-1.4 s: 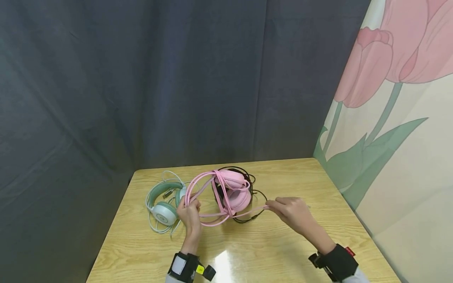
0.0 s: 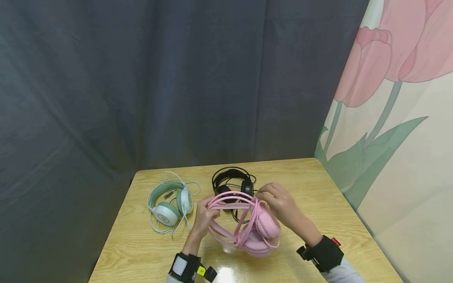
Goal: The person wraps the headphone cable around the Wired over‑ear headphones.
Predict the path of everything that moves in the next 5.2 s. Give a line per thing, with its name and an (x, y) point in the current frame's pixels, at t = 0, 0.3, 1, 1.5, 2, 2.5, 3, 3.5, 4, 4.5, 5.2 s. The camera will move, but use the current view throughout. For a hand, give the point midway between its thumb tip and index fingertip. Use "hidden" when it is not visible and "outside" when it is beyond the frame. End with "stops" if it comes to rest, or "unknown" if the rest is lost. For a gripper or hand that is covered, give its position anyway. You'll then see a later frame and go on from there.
pink wired headphones: (246, 223) (244, 223) (239, 218) (255, 196) (285, 184) (292, 193) (289, 191) (293, 187) stops
left hand: (226, 210) (224, 209) (226, 204) (221, 193) (204, 203) (202, 206) (201, 206) (199, 205) (192, 207) (185, 212) (186, 213)
right hand: (264, 198) (258, 201) (255, 207) (276, 188) (306, 177) (315, 187) (301, 187) (292, 194) (254, 190) (231, 193) (237, 199)

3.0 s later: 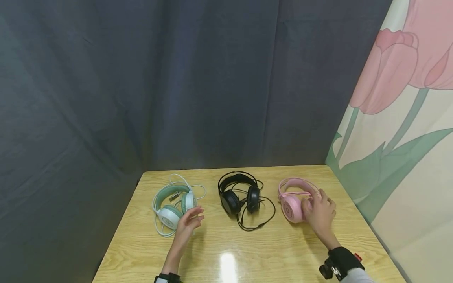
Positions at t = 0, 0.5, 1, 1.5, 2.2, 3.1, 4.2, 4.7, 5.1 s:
black wired headphones: (239, 195) (239, 195) (239, 195) (237, 195) (240, 194) (242, 201) (237, 221) stops
left hand: (205, 212) (203, 210) (196, 212) (189, 218) (190, 219) (196, 209) (215, 197) (221, 207) (217, 207)
right hand: (310, 196) (300, 203) (261, 198) (236, 199) (243, 205) (255, 219) (263, 243) (263, 247) (259, 245)

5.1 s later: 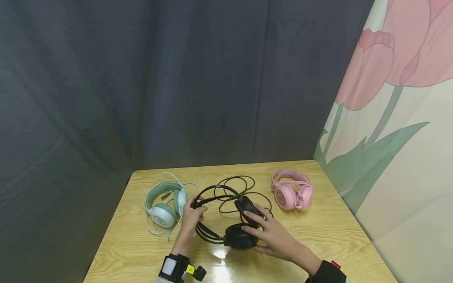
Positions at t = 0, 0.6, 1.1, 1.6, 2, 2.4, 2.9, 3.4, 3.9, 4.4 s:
black wired headphones: (229, 218) (220, 211) (217, 211) (219, 212) (227, 223) (228, 224) (233, 232) (231, 229) (234, 235) (233, 230)
left hand: (210, 204) (198, 199) (196, 202) (197, 204) (208, 207) (210, 208) (215, 209) (212, 208) (217, 207) (213, 208)
right hand: (253, 239) (263, 229) (265, 230) (257, 232) (251, 224) (249, 216) (247, 214) (250, 199) (252, 192) (259, 188)

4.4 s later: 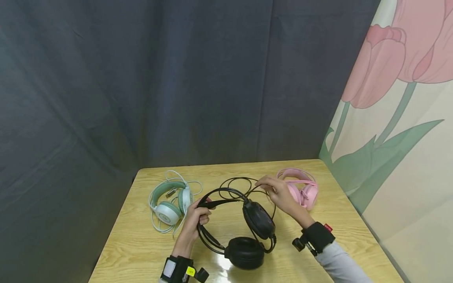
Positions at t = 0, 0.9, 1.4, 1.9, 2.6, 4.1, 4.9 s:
black wired headphones: (237, 229) (235, 217) (236, 210) (235, 204) (223, 200) (228, 220) (236, 233)
left hand: (217, 207) (211, 202) (212, 199) (212, 196) (200, 196) (211, 203) (220, 209)

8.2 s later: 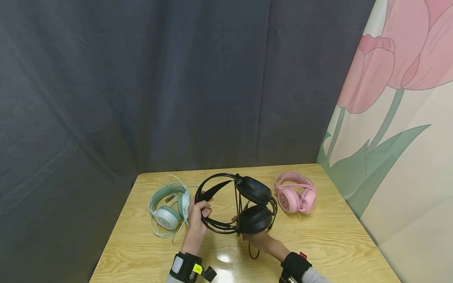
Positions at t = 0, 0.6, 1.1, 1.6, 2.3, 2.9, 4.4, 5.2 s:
black wired headphones: (236, 205) (231, 203) (220, 197) (213, 199) (207, 200) (215, 207) (229, 231) (229, 231)
left hand: (213, 200) (209, 200) (199, 197) (193, 199) (187, 201) (196, 204) (214, 210) (209, 208)
right hand: (241, 225) (238, 229) (241, 230) (255, 231) (259, 226) (255, 221) (251, 215) (256, 204)

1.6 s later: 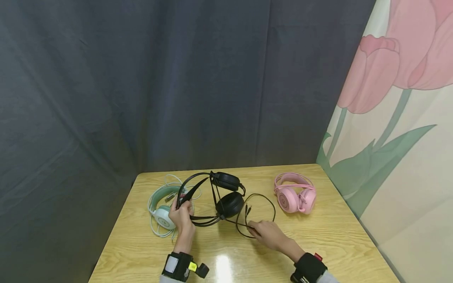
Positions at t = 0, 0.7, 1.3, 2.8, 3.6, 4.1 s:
black wired headphones: (212, 199) (207, 200) (215, 207) (228, 231) (228, 231) (223, 229)
left hand: (193, 199) (187, 201) (195, 204) (214, 210) (209, 208) (201, 206)
right hand: (254, 231) (258, 226) (255, 221) (251, 215) (256, 204) (276, 196)

